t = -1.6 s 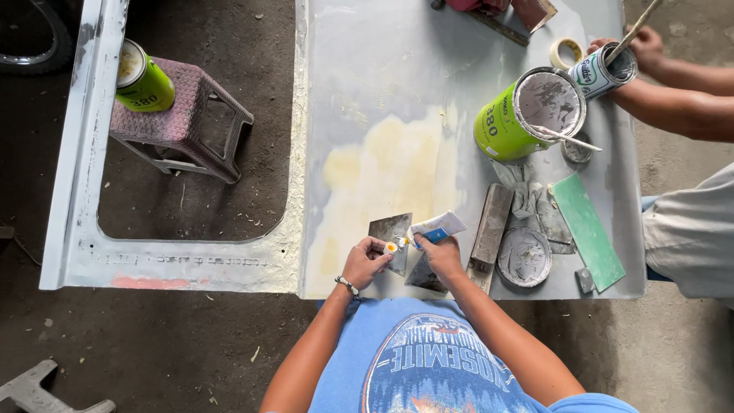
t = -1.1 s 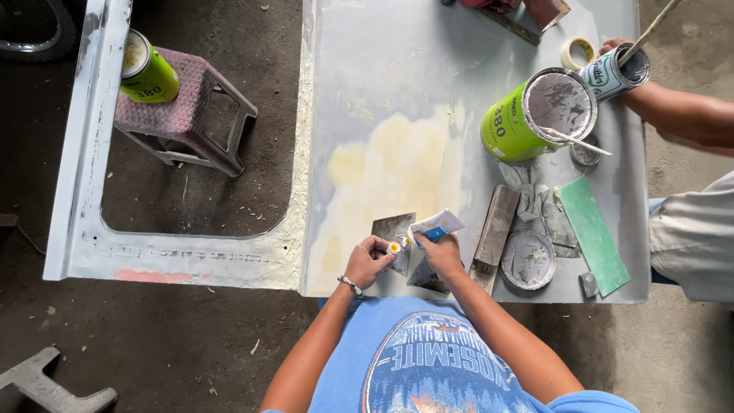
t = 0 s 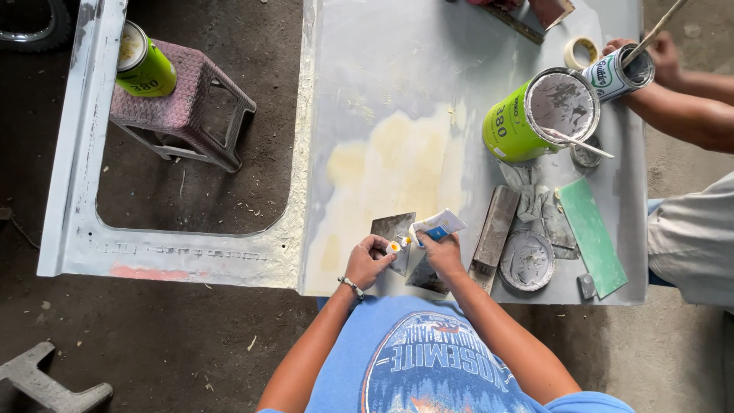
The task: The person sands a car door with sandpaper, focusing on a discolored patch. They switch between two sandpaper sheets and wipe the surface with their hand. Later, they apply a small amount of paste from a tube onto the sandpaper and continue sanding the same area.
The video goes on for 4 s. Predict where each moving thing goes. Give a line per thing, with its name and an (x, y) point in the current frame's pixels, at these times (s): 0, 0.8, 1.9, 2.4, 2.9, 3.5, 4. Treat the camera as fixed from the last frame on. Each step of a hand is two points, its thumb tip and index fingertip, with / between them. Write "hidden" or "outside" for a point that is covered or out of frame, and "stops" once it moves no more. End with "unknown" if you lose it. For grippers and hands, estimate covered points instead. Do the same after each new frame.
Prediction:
small white tube cap: (393, 247) (390, 242) (407, 217) (411, 216) (416, 218) (408, 216) (401, 213)
left hand: (395, 257)/(389, 248) (391, 252)/(388, 241) (411, 228)/(404, 216) (413, 227)/(407, 213) (416, 229)/(416, 214) (406, 224)/(406, 211) (399, 224)/(397, 211)
right hand: (419, 233)/(419, 229) (430, 228)/(427, 224) (436, 219)/(422, 227) (434, 223)/(425, 228) (421, 240)/(421, 238) (416, 233)/(418, 236) (421, 232)/(421, 236)

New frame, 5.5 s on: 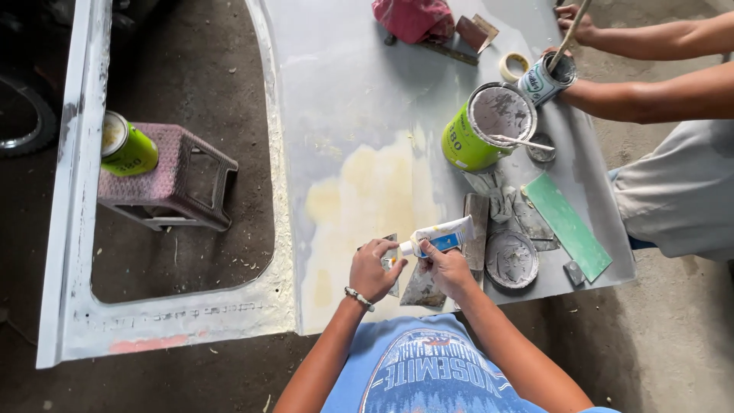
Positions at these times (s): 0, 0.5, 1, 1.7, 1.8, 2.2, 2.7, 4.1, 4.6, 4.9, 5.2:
white and blue paste tube: (443, 237) (462, 240) (466, 240) (487, 214) (503, 203) (505, 181) stops
small white tube cap: (405, 249) (418, 249) (419, 256) (440, 239) (460, 224) hidden hidden hidden hidden hidden hidden
dark trapezoid metal scraper: (389, 259) (389, 259) (389, 259) (389, 259) (389, 259) (389, 259) (376, 256) (372, 249) (394, 250) (435, 251) (455, 254)
gray tapered metal scraper: (422, 288) (422, 288) (422, 288) (422, 288) (422, 288) (422, 288) (412, 281) (404, 290) (423, 294) (480, 284) (479, 280)
left hand: (404, 259)/(395, 244) (420, 257)/(417, 242) (426, 259)/(423, 258) (440, 253)/(428, 238) (424, 251)/(412, 236) (358, 260)/(342, 250) (373, 281)/(350, 267) (369, 266)/(341, 251) (386, 266)/(384, 265) (420, 266)/(419, 264) (438, 269)/(436, 269)
right hand: (425, 241)/(420, 245) (436, 242)/(430, 248) (439, 249)/(433, 255) (460, 228)/(457, 233) (477, 215)/(473, 221) (451, 236)/(453, 235) (417, 287)/(437, 256) (392, 274)/(402, 266) (420, 275)/(424, 265) (490, 280)/(488, 271) (492, 291)/(487, 270)

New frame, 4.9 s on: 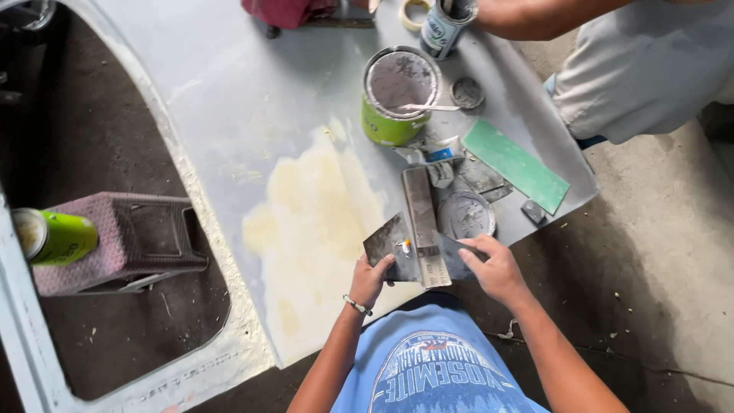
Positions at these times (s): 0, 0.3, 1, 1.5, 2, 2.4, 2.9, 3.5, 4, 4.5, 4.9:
dark trapezoid metal scraper: (391, 247) (413, 243) (438, 242) (444, 240) (445, 238) (446, 239) (446, 238) (445, 238) (445, 238) (435, 243) (428, 247)
left hand: (390, 258)/(390, 255) (408, 256)/(407, 255) (429, 258)/(427, 253) (432, 256)/(429, 249) (434, 255)/(431, 250) (434, 256)/(432, 248) (435, 256)/(431, 249) (433, 256)/(430, 252) (433, 256)/(431, 253) (424, 261)/(420, 255) (416, 265)/(414, 266)
right hand: (459, 253)/(456, 243) (461, 268)/(449, 249) (467, 269)/(457, 249) (470, 265)/(459, 247) (471, 262)/(461, 245) (473, 262)/(461, 244) (471, 258)/(461, 240) (471, 256)/(460, 241) (470, 255)/(460, 240) (469, 247)/(465, 237) (467, 246)/(467, 246)

